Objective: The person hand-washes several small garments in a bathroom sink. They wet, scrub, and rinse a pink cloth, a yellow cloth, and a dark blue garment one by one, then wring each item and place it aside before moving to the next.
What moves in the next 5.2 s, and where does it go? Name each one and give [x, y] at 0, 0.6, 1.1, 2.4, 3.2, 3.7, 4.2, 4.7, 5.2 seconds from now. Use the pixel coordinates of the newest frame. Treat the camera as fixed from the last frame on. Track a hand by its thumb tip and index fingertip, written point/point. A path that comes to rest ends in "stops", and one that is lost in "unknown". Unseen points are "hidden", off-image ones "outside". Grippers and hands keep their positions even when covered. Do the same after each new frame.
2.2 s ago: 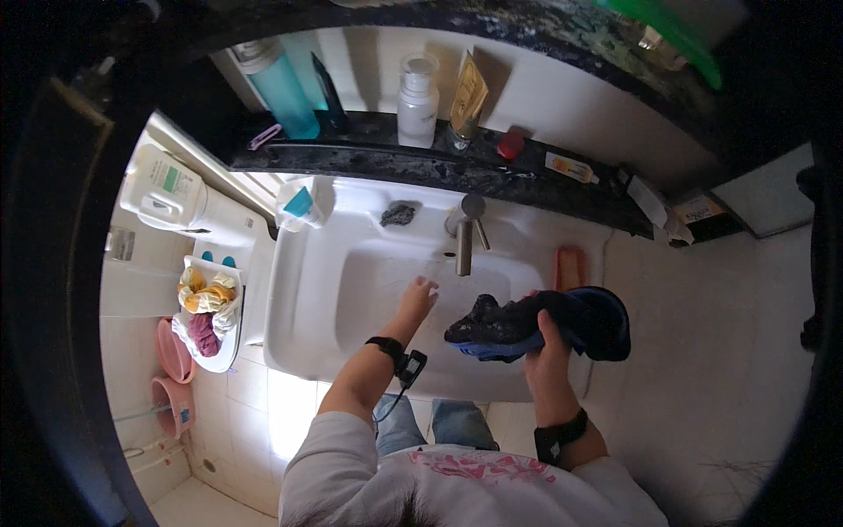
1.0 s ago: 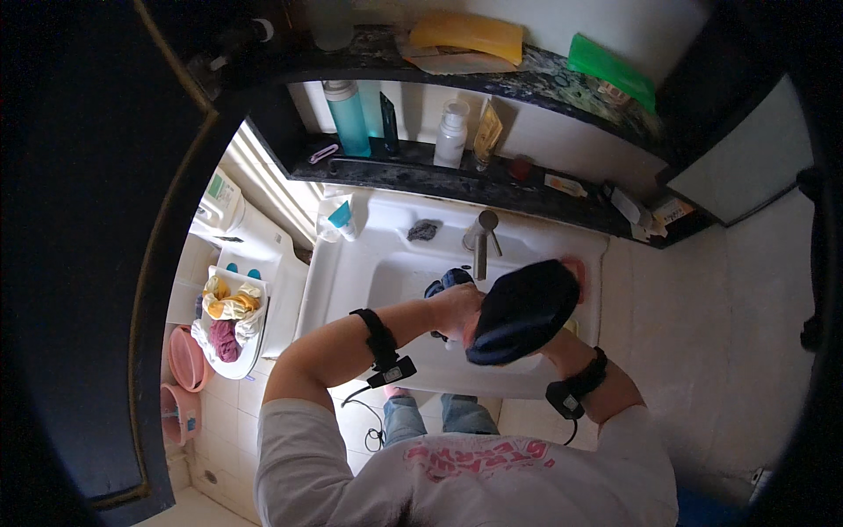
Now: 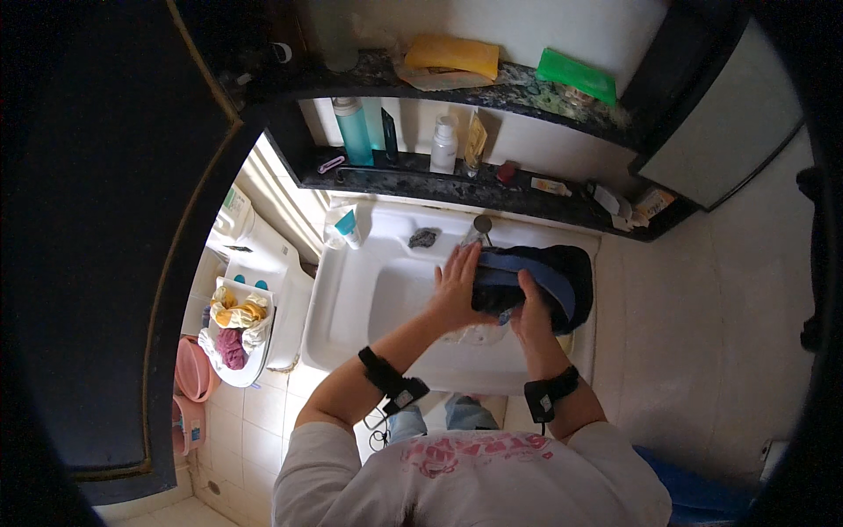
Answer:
dark navy garment with blue stripes: [529, 285] [518, 282] [504, 280] [502, 318] [512, 292] [496, 341] [475, 352] [466, 315] [347, 299]
left hand: [491, 321]/[477, 246] [472, 313]/[488, 282] [409, 292]/[466, 269] [472, 255]/[484, 278] [425, 275]/[469, 268] [488, 293]/[482, 299] [476, 311]/[464, 314] [448, 324]/[445, 279] [324, 315]/[315, 276]
right hand: [521, 272]/[522, 258] [488, 299]/[486, 272] [499, 269]/[498, 257] [472, 319]/[456, 316] [487, 280]/[491, 264] [461, 340]/[463, 341] [450, 327]/[459, 339] [427, 321]/[420, 305] [359, 332]/[358, 302]

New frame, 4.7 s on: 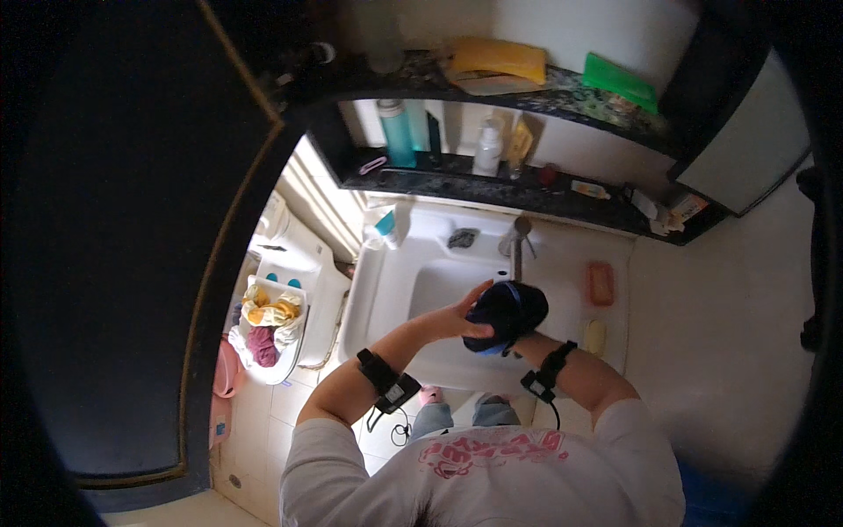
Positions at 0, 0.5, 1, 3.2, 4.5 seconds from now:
dark navy garment with blue stripes: [506, 316] [383, 300] [386, 296] [380, 302] [380, 302]
left hand: [490, 327]/[486, 281] [363, 316]/[354, 277] [395, 321]/[393, 289] [510, 298]/[507, 300] [500, 287]/[511, 285]
right hand: [467, 322]/[459, 306] [397, 332]/[396, 302] [436, 306]/[438, 291] [507, 291]/[500, 297] [518, 268]/[516, 258]

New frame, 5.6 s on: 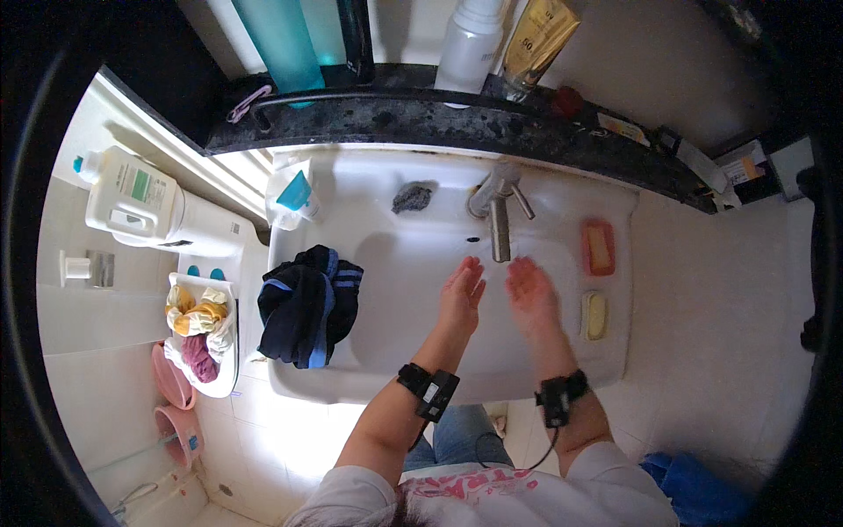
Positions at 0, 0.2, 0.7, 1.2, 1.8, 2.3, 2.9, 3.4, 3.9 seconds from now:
left hand: [463, 267]/[473, 261] [454, 282]/[465, 274] [459, 272]/[481, 265] [410, 228]/[431, 218] [471, 245]/[490, 241] [441, 323]/[428, 300] [382, 369]/[387, 348] [402, 230]/[403, 201] [379, 353]/[394, 333]
right hand: [543, 263]/[524, 255] [509, 280]/[488, 269] [512, 273]/[496, 262] [471, 226]/[452, 209] [502, 254]/[496, 243] [480, 266]/[463, 262] [497, 267]/[482, 261] [482, 265]/[467, 265] [489, 319]/[480, 321]

